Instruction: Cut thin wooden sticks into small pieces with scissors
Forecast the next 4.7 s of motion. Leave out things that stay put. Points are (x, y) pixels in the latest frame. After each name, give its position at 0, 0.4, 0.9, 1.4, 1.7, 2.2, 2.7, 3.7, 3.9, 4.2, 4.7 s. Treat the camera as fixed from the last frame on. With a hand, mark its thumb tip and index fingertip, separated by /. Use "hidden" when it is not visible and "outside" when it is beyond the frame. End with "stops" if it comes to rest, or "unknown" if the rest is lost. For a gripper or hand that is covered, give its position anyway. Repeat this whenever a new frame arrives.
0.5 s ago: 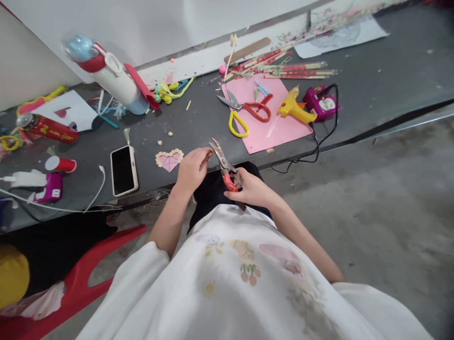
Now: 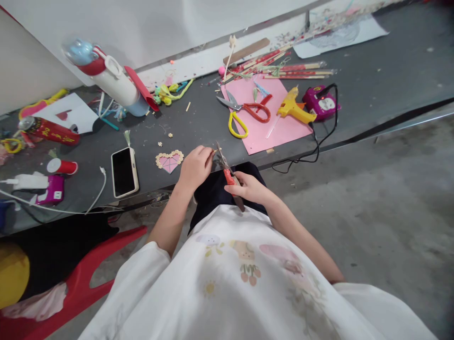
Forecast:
red-handled metal shears: (227, 171) (232, 172) (223, 151) (219, 159) (217, 161) (220, 160) (229, 171) (236, 169) (236, 169) (233, 170) (226, 168)
thin wooden stick: (209, 156) (209, 156) (198, 127) (195, 136) (195, 141) (195, 143) (206, 157) stops
left hand: (213, 155)/(214, 155) (223, 162)/(220, 164) (234, 180)/(230, 166) (234, 185)/(227, 173) (233, 187)/(224, 175) (234, 189)/(228, 173) (217, 156)/(218, 155) (219, 152)/(220, 154) (219, 152)/(220, 155) (218, 153)/(219, 156) (211, 153)/(214, 154)
right hand: (225, 188)/(233, 185) (226, 183)/(232, 184) (214, 164)/(221, 167) (211, 175)/(216, 174) (212, 178)/(218, 176) (216, 178)/(223, 175) (225, 185)/(230, 184) (240, 182)/(230, 181) (241, 182)/(231, 182) (231, 185)/(231, 182) (223, 191)/(232, 180)

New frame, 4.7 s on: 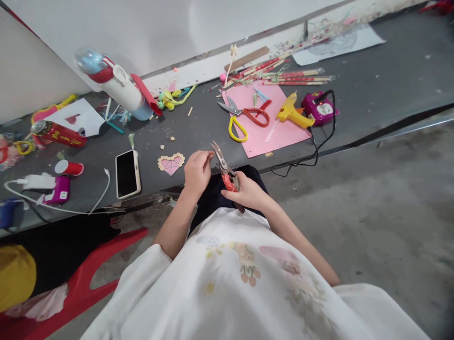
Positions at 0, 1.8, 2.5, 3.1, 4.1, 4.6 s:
right hand: (223, 193)/(231, 183) (231, 195)/(224, 186) (230, 188)/(224, 185) (223, 180)/(224, 185) (220, 187)/(223, 190) (220, 186)/(224, 189)

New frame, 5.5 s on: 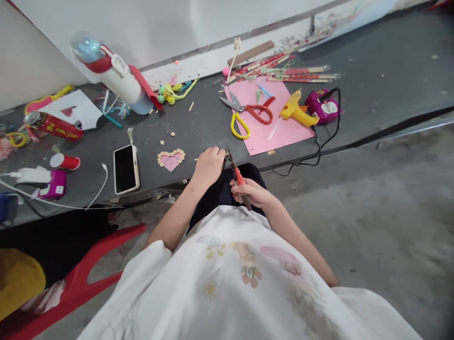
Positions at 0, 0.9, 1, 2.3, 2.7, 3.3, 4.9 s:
red-handled metal shears: (236, 172) (239, 171) (239, 171) (223, 166) (229, 151) (220, 134) (216, 148)
thin wooden stick: (211, 157) (212, 156) (212, 156) (204, 154) (207, 129) (199, 110) hidden
left hand: (223, 157)/(222, 158) (225, 155)/(224, 158) (225, 155)/(225, 158) (209, 151)/(211, 153) (212, 158)/(211, 151) (220, 162)/(211, 152) (218, 169)/(209, 154)
right hand: (232, 188)/(232, 185) (243, 190)/(235, 184) (243, 190)/(234, 183) (222, 189)/(230, 180) (220, 162)/(227, 167) (210, 140)/(215, 152) unknown

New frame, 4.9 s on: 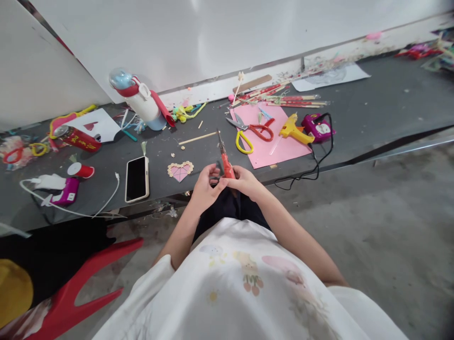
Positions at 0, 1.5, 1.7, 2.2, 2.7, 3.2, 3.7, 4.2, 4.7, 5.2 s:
red-handled metal shears: (225, 161) (231, 165) (229, 168) (229, 171) (228, 173) (230, 175) (229, 175) (230, 161) (224, 160) (223, 161)
thin wooden stick: hidden (210, 149) (212, 153) (206, 158) (204, 158) (211, 153) (213, 153) (206, 141) (202, 140) (202, 141)
left hand: (227, 179)/(218, 166) (212, 158)/(213, 149) (215, 155)/(218, 148) (208, 157)/(215, 154) (203, 158)/(213, 155) (205, 158)/(212, 153) (209, 156)/(213, 154) (236, 165)/(234, 169) (235, 163)/(231, 173) (234, 162)/(229, 175)

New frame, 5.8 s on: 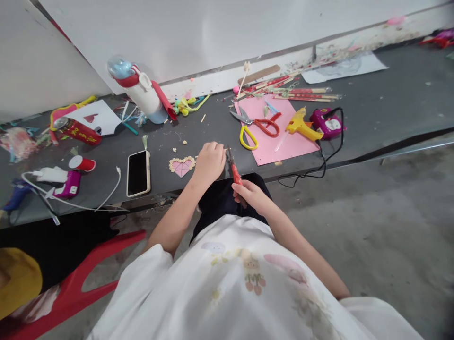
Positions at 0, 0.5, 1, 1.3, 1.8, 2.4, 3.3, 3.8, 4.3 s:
red-handled metal shears: (234, 171) (237, 175) (234, 174) (237, 175) (236, 175) (234, 173) (232, 157) (231, 157) (236, 169)
thin wooden stick: (218, 151) (215, 159) (217, 152) (217, 150) (216, 152) (216, 149) (211, 135) (210, 136) (219, 142)
left hand: (224, 151)/(224, 150) (226, 158)/(228, 160) (213, 156)/(222, 152) (214, 154)/(219, 154) (213, 155)/(217, 157) (215, 154)/(218, 152) (243, 165)/(241, 166) (243, 165)/(241, 167) (219, 146)/(222, 141)
right hand: (231, 183)/(236, 191) (234, 188)/(237, 194) (233, 197)/(237, 188) (239, 195)/(234, 191) (239, 195)/(233, 193) (234, 186)/(232, 192) (225, 172)/(229, 179) (226, 172)/(230, 180) (234, 182)/(236, 182)

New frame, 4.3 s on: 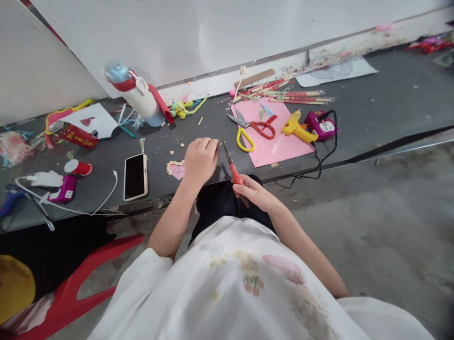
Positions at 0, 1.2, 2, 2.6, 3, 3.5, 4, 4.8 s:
red-handled metal shears: (233, 171) (232, 171) (234, 161) (238, 163) (231, 165) (231, 169) (232, 170) (231, 175)
thin wooden stick: (216, 144) (212, 145) (210, 138) (214, 141) (212, 148) (206, 157) (205, 158) (201, 158)
left hand: (216, 149)/(219, 143) (216, 150)/(216, 150) (245, 164)/(239, 175) (230, 155)/(221, 151) (217, 150)/(219, 143) (208, 157)/(215, 157) (211, 156)/(216, 161) (211, 156)/(214, 165)
right hand: (232, 184)/(233, 184) (234, 183)/(231, 187) (231, 172)/(232, 182) (235, 174)/(238, 181) (233, 189)/(242, 178) (236, 197)/(243, 179) (242, 201)/(242, 182) (243, 204)/(240, 184)

